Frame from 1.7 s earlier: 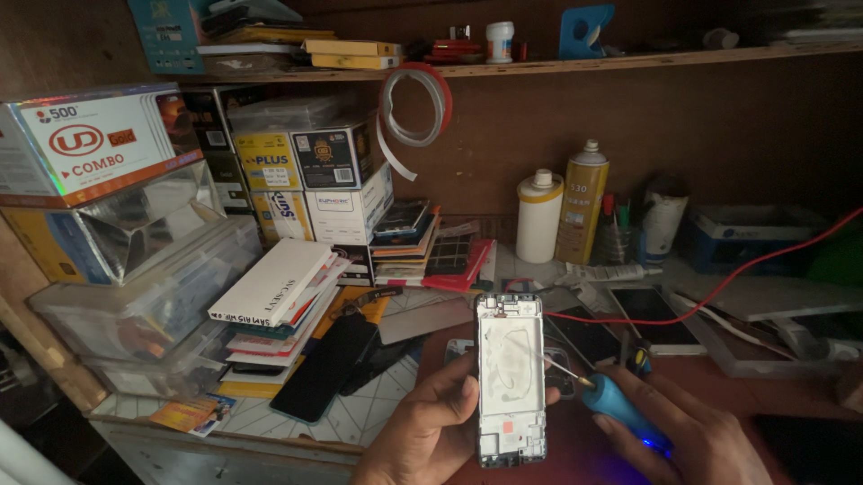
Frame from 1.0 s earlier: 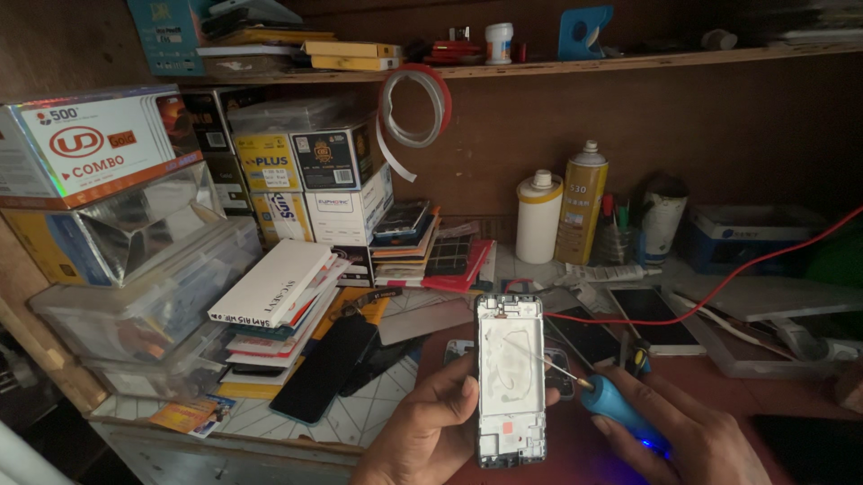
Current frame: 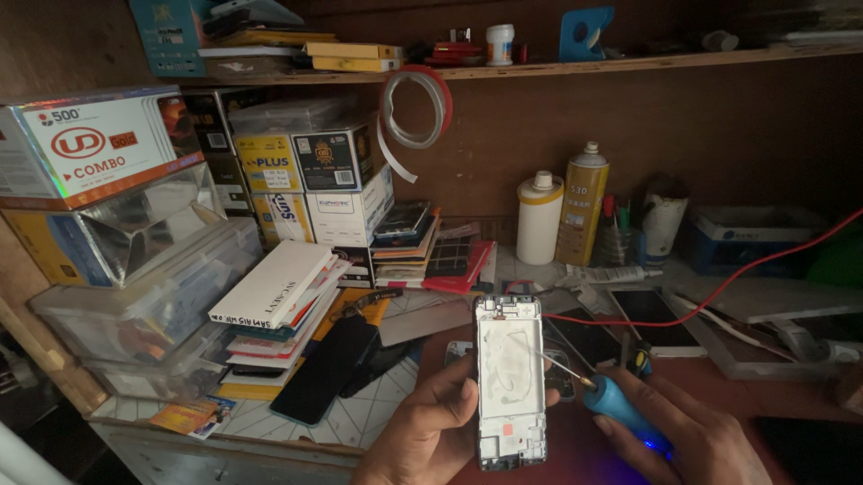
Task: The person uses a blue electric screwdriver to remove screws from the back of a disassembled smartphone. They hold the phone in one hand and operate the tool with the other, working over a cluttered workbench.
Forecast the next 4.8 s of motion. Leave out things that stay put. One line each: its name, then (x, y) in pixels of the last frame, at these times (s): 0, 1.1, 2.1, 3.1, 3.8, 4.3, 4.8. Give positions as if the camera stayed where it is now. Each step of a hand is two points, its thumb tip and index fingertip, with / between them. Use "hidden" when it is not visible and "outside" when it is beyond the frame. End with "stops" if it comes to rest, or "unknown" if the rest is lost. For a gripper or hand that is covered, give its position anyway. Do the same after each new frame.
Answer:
white smartphone inner frame: (510, 381) (509, 382) (509, 382) (508, 382) (484, 386) (494, 414) (496, 411)
left hand: (471, 381)/(520, 352) (468, 380)/(518, 349) (470, 379)/(517, 347) (469, 381)/(518, 344) (467, 350)/(494, 328) (489, 366)/(504, 347) (481, 392)/(501, 350)

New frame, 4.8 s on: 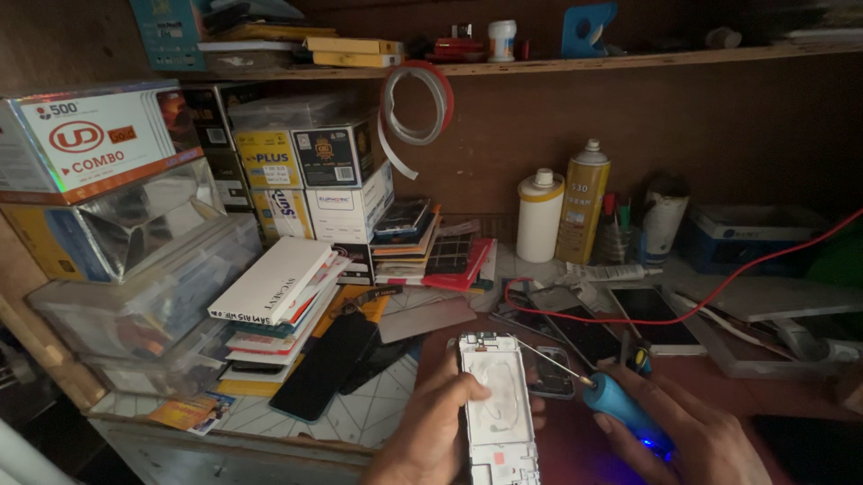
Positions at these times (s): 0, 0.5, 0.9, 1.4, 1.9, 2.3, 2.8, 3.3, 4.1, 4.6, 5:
white smartphone inner frame: (496, 408) (489, 400) (492, 408) (493, 413) (493, 415) (485, 414) (486, 404) (505, 390) (513, 395) stops
blue electric screwdriver: (620, 407) (617, 411) (613, 420) (616, 423) (624, 426) (647, 424) (615, 414) (618, 415) (613, 394) (608, 410) (608, 418)
left hand: (481, 389)/(501, 348) (468, 354)/(470, 326) (484, 377)/(492, 357) (488, 376)/(494, 375) (491, 387)/(494, 388) (483, 365)/(484, 373) (471, 374)/(436, 327) (487, 372)/(443, 327) (499, 383)/(462, 343) (484, 396)/(478, 353) (467, 396)/(477, 353)
right hand: (607, 423)/(617, 364) (604, 426)/(610, 363) (596, 434)/(600, 378) (610, 445)/(608, 386) (624, 450)/(612, 394) (636, 446)/(636, 396) (602, 441)/(598, 387) (601, 433)/(603, 379) (599, 410)/(611, 353) (600, 429)/(593, 371) (603, 442)/(596, 380)

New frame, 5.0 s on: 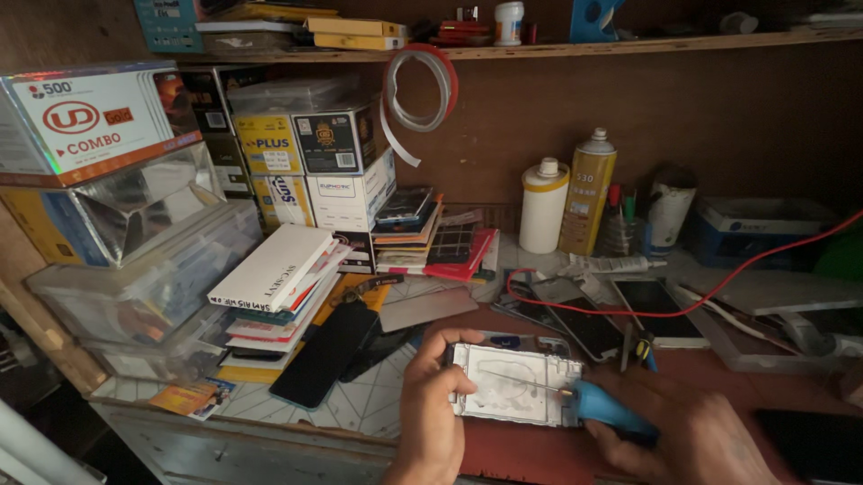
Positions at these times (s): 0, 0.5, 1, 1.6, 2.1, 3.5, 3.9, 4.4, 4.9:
left hand: (467, 385)/(478, 343) (472, 386)/(480, 344) (474, 388)/(483, 344) (473, 389)/(482, 343) (473, 387)/(482, 344) (481, 381)/(481, 343) stops

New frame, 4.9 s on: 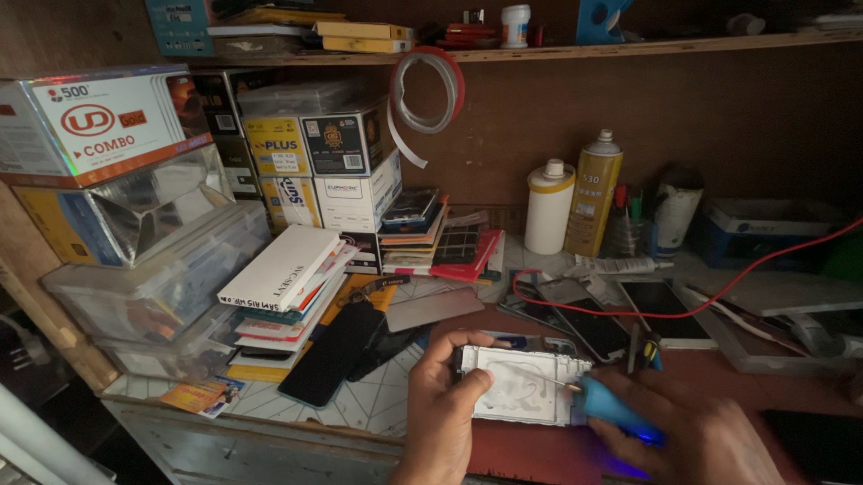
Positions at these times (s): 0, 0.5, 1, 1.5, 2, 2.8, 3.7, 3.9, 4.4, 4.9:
white smartphone inner frame: (525, 387) (524, 387) (523, 385) (524, 386) (524, 387) (521, 390) (524, 394) (524, 386) (532, 362) (532, 356)
left hand: (489, 379)/(490, 346) (488, 377)/(487, 344) (488, 377)/(489, 345) (488, 375)/(489, 344) (487, 374)/(489, 344) (484, 373)/(488, 345) (484, 362)/(486, 350) (481, 360)/(481, 349) (489, 351)/(484, 337) (496, 364)/(484, 335)

